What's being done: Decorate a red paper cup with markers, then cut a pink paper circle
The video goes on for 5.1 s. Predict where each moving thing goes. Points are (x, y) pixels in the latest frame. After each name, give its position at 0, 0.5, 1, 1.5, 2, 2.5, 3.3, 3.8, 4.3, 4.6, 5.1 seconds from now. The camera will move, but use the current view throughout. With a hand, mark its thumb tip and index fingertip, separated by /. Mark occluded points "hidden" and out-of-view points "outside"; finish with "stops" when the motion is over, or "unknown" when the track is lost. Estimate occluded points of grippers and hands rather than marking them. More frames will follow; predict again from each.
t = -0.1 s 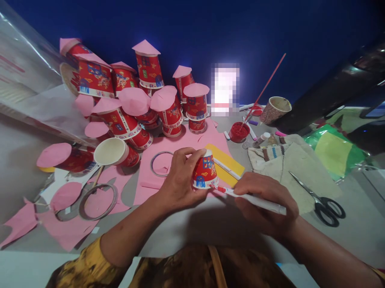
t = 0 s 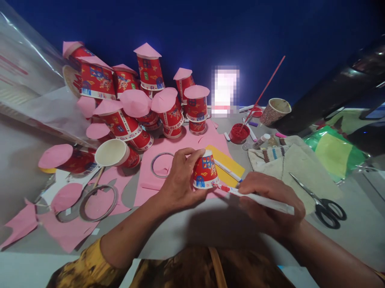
red patterned paper cup: (206, 171) (208, 163) (209, 166) stops
white marker with red tip: (254, 198) (275, 180) (268, 189) (265, 189) (267, 189) (271, 189) (270, 189) (271, 189) (266, 190) (269, 190) (269, 189)
left hand: (210, 187)/(207, 152) (204, 176)/(196, 144) (205, 179)/(198, 145) stops
right hand: (242, 196)/(239, 196) (265, 178)/(264, 178) (255, 185)/(252, 189) (252, 188)/(249, 189) (255, 186)/(253, 190) stops

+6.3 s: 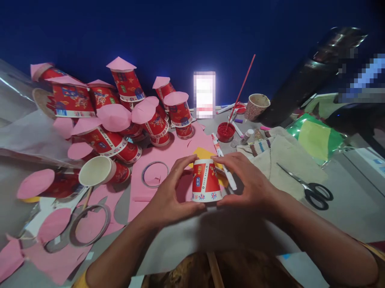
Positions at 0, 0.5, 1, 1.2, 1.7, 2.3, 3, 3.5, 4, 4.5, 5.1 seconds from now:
red patterned paper cup: (206, 181) (193, 169) (193, 171) (193, 172) (194, 173) (195, 173) (195, 174) (196, 171) stops
white marker with red tip: (225, 165) (253, 193) (240, 200) (237, 199) (236, 200) (239, 198) (237, 199) (250, 195) (247, 192) stops
left hand: (206, 205)/(197, 157) (193, 185)/(184, 152) (201, 187)/(188, 155) (201, 189)/(189, 156) (201, 190)/(191, 156) (203, 190)/(192, 157) (202, 191)/(193, 158) (194, 187)/(188, 154) stops
right hand: (214, 206)/(209, 160) (241, 192)/(235, 188) (229, 200)/(221, 201) (227, 201)/(217, 201) (226, 202)/(217, 201) (229, 201)/(219, 201) (226, 202)/(218, 201) (237, 193)/(229, 197) (234, 191)/(233, 196) (235, 191)/(233, 197) (236, 190)/(233, 194)

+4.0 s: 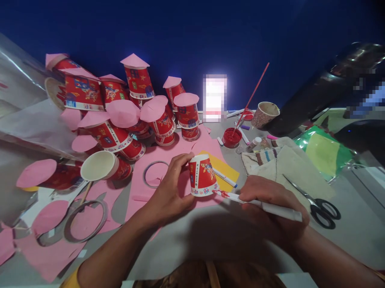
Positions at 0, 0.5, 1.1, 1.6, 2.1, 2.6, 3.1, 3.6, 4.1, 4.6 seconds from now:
red patterned paper cup: (203, 175) (203, 175) (203, 176) (204, 176) (204, 177) (204, 175) (200, 171) (207, 178) (214, 177) (199, 161)
white marker with red tip: (257, 204) (258, 205) (260, 203) (258, 204) (257, 203) (266, 198) (268, 197) (245, 165) (238, 164) (259, 185)
left hand: (192, 193)/(195, 156) (194, 193)/(195, 157) (194, 193)/(195, 157) (195, 194)/(195, 158) (197, 193)/(197, 158) (195, 192)/(194, 156) (196, 188)/(189, 152) (210, 204)/(199, 160) (208, 200)/(207, 151) (202, 176)/(195, 145)
right hand: (243, 202)/(241, 206) (244, 202)/(242, 208) (245, 200)/(242, 205) (245, 201)/(242, 206) (244, 201)/(241, 207) (254, 199)/(248, 200) (251, 194)/(248, 195) (222, 208)/(227, 159) (220, 203)/(221, 156) (255, 195)/(235, 179)

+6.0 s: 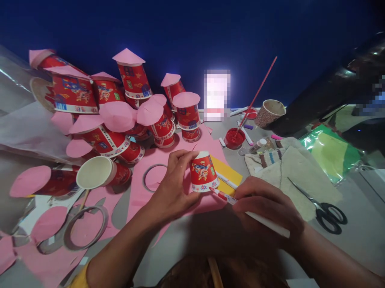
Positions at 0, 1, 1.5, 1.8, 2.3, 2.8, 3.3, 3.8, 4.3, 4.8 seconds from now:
white marker with red tip: (248, 211) (250, 212) (249, 212) (254, 212) (252, 212) (254, 212) (268, 205) (263, 205) (263, 203) (271, 203)
left hand: (202, 189)/(200, 154) (205, 191)/(201, 155) (201, 191)/(203, 157) (200, 191)/(203, 156) (199, 190)/(203, 156) (201, 189)/(203, 156) (193, 187)/(198, 152) (196, 187)/(199, 152) (197, 186)/(198, 152) (199, 185)/(197, 151)
right hand: (245, 206)/(236, 213) (244, 206)/(236, 215) (245, 209)/(237, 216) (247, 209)/(240, 216) (246, 209)/(241, 217) (247, 209)/(244, 217) (253, 198)/(253, 201) (251, 200)/(248, 201) (250, 202)/(249, 199) (256, 199)/(255, 197)

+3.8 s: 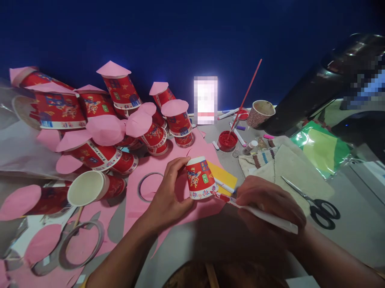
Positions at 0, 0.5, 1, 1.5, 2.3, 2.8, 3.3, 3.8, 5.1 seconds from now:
white marker with red tip: (254, 211) (254, 210) (261, 209) (263, 207) (264, 207) (261, 207) (266, 201) (259, 203) hidden
left hand: (191, 194)/(191, 159) (192, 194)/(191, 160) (194, 192)/(190, 159) (197, 191)/(188, 157) (200, 192)/(191, 158) (198, 192)/(190, 158) (193, 193)/(189, 158) (193, 193)/(189, 158) (195, 189)/(184, 157)
right hand: (243, 207)/(239, 209) (243, 208)/(240, 207) (248, 205)/(245, 205) (248, 204)/(248, 205) (250, 204)/(250, 206) (249, 206)/(248, 209) (251, 197)/(251, 201) (247, 201)/(245, 204) unknown

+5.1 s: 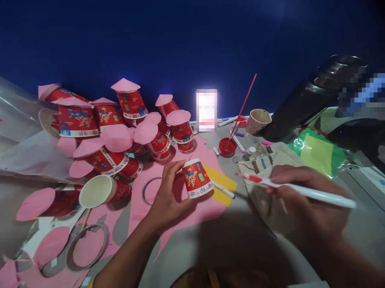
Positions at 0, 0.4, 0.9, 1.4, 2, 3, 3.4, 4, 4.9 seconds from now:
red patterned paper cup: (197, 178) (199, 180) (199, 181) (200, 181) (200, 183) (210, 194) (219, 194) (196, 179) (198, 179)
white marker with red tip: hidden (251, 201) (248, 202) (250, 201) (250, 200) (238, 181) (244, 176) (253, 182) (246, 204)
left hand: (197, 193)/(187, 162) (191, 196)/(190, 163) (192, 197)/(191, 164) (191, 198)/(192, 165) (192, 199)/(192, 166) (216, 212)/(209, 170) (215, 222)/(203, 167) (199, 192)/(187, 163) (202, 192)/(191, 164)

